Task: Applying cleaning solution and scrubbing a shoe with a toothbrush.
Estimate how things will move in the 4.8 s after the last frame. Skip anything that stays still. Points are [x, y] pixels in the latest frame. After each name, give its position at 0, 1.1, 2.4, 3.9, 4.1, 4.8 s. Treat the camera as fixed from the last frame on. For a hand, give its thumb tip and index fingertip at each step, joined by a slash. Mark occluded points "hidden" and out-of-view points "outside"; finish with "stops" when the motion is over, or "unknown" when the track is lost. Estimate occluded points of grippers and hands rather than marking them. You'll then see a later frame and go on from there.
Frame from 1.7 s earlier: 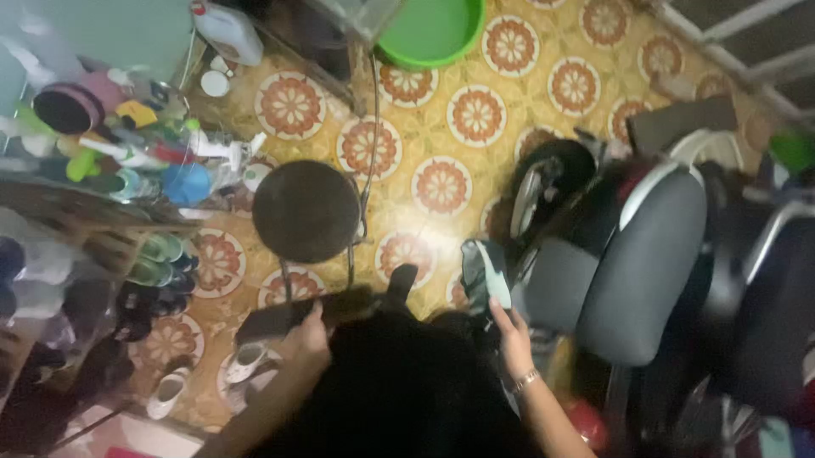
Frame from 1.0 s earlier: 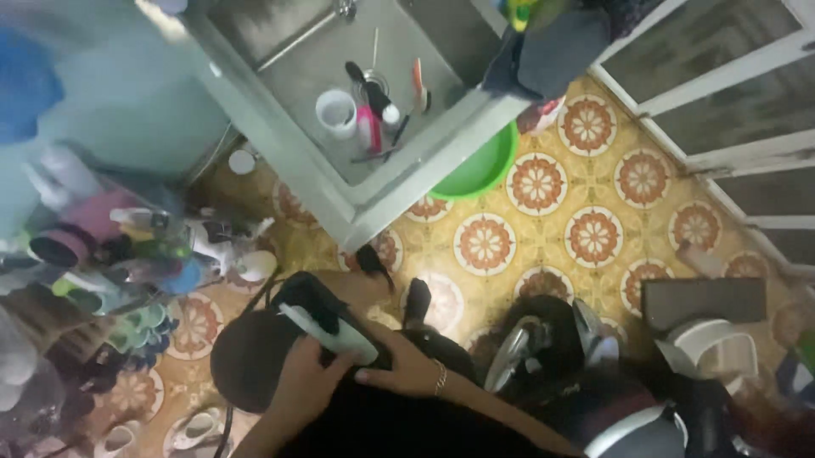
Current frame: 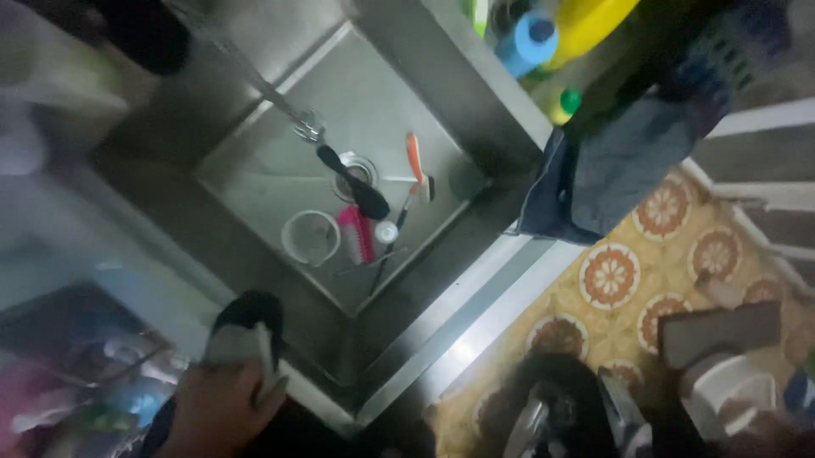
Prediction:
black and mint Puma shoe: [244, 350] [194, 347] [198, 295] [255, 410] [236, 433] outside
white squeeze bottle with nozzle: [385, 235] [385, 235] [385, 235] [456, 416] outside outside
left hand: [282, 387]/[260, 380] [194, 350]/[212, 337] [187, 318]/[200, 318] [247, 418]/[257, 417] [252, 450]/[283, 434] outside
right hand: [458, 391]/[462, 382] [553, 301]/[561, 314] [317, 44]/[311, 33] [497, 441]/[465, 368] outside/[459, 402] outside

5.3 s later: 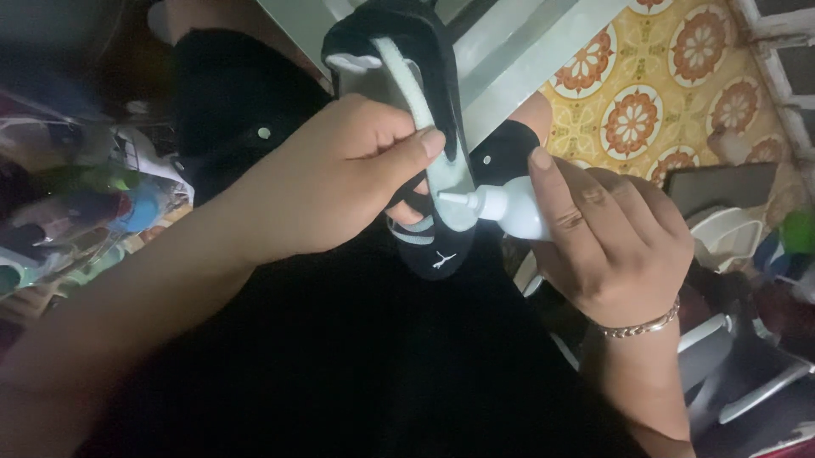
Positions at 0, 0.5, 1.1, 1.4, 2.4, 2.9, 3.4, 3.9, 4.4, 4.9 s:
black and mint Puma shoe: [414, 142] [410, 142] [410, 138] [429, 130] [325, 49] [331, 63] [339, 79] [341, 80] [398, 123] [476, 188]
white squeeze bottle with nozzle: [525, 207] [523, 212] [561, 218] [737, 45] outside outside outside outside outside hidden
blue and white toothbrush: hidden hidden hidden hidden hidden [433, 53] outside outside [624, 14] [592, 144]
left hand: [441, 144]/[427, 197] [438, 146]/[417, 202] [429, 140]/[416, 194] [438, 216]/[420, 211] [375, 124]/[347, 84] [379, 136]/[350, 102] [385, 142]/[360, 117] [391, 140]/[362, 114] [434, 188]/[438, 144] [494, 218]/[481, 212]
right hand: [536, 218]/[539, 149] [549, 211]/[534, 155] [533, 228]/[558, 162] [586, 103]/[662, 28] [449, 6]/outside [454, 44]/[453, 33] outside outside [633, 37]/[631, 17] [587, 150]/[607, 132]

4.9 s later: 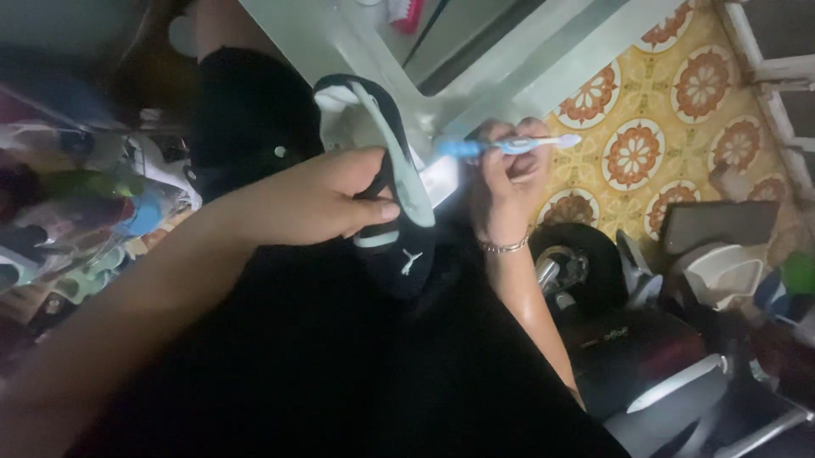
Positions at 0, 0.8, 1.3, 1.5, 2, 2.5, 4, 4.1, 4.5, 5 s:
blue and white toothbrush: [509, 146] [502, 158] [503, 155] [504, 152] [511, 151] [511, 163] [525, 159] stops
left hand: [399, 209]/[390, 204] [402, 209]/[373, 210] [401, 215]/[373, 219] [401, 215]/[383, 221] [399, 206]/[382, 210] [401, 194]/[376, 201] [402, 195]/[385, 193] [403, 195]/[382, 194] stops
right hand: [495, 149]/[516, 133] [464, 175]/[469, 165] [462, 173]/[470, 165] [459, 174]/[464, 173] [491, 162]/[486, 167] [465, 173]/[479, 166] [453, 177]/[473, 173] [453, 182]/[473, 178] [451, 178]/[470, 172] [446, 181]/[468, 173]

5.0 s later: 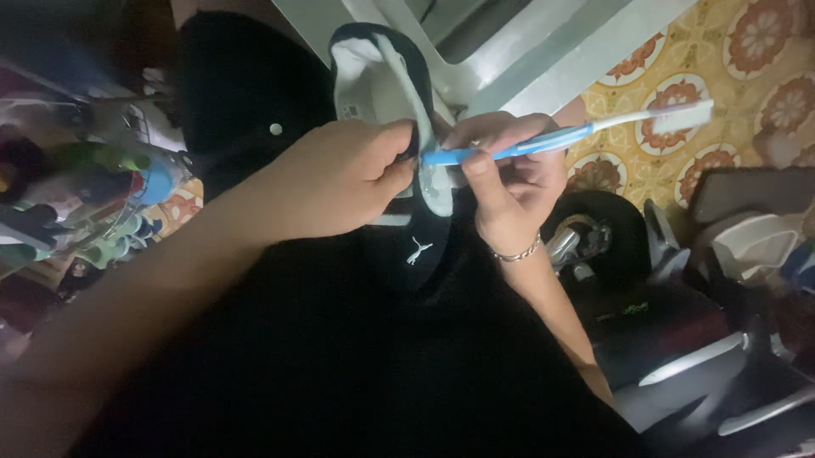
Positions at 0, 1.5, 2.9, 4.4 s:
left hand: [415, 168]/[394, 171] [417, 165]/[395, 170] [417, 167]/[399, 171] [416, 167]/[411, 162]

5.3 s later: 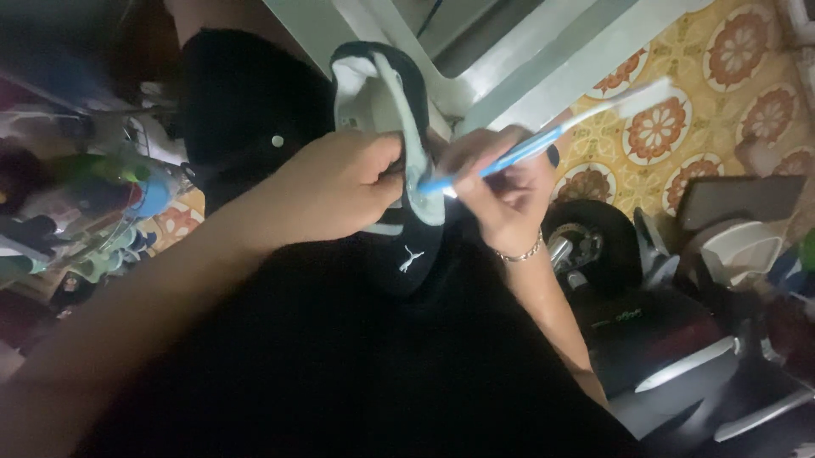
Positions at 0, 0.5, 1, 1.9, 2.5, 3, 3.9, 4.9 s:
black and mint Puma shoe: [395, 165] [398, 168] [393, 142] outside outside [395, 65] [421, 99] [427, 95]
blue and white toothbrush: [545, 140] [549, 139] [607, 119] outside outside [543, 100] [560, 160] [561, 176]
left hand: [404, 178]/[403, 177] [406, 178]/[406, 177] [402, 152]/[402, 140] [358, 122]/[330, 57] [375, 124]/[363, 17] [409, 159]/[414, 117] [411, 216]/[424, 154] [411, 224]/[421, 157]
right hand: [457, 176]/[482, 164] [456, 175]/[482, 161] [543, 121]/[553, 120] outside outside [488, 96]/[503, 92] [492, 146]/[512, 149] [485, 171]/[513, 159]

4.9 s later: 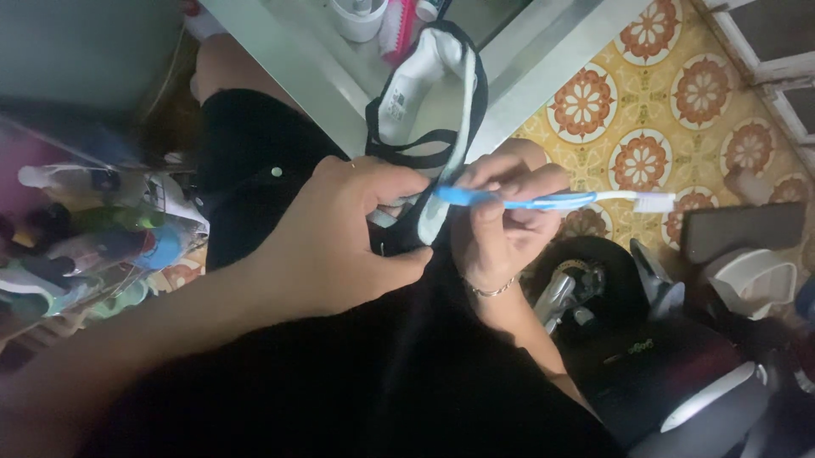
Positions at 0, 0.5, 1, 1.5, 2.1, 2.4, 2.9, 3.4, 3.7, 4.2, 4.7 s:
left hand: [423, 257]/[427, 196] [426, 262]/[438, 193] [426, 262]/[445, 191] [420, 262]/[430, 185] [418, 263]/[430, 183] [423, 267]/[440, 185] [418, 261]/[433, 181] [421, 253]/[421, 213] [421, 253]/[415, 212] [423, 254]/[411, 224] [421, 257]/[412, 221]
right hand: [485, 202]/[509, 191] [482, 206]/[507, 193] [479, 199]/[505, 188] [484, 195]/[508, 190] [480, 198]/[506, 186] [484, 187]/[511, 179] [479, 199]/[507, 189] [465, 207]/[498, 197] [466, 204]/[497, 194] [467, 202]/[497, 194] [462, 209]/[492, 197]

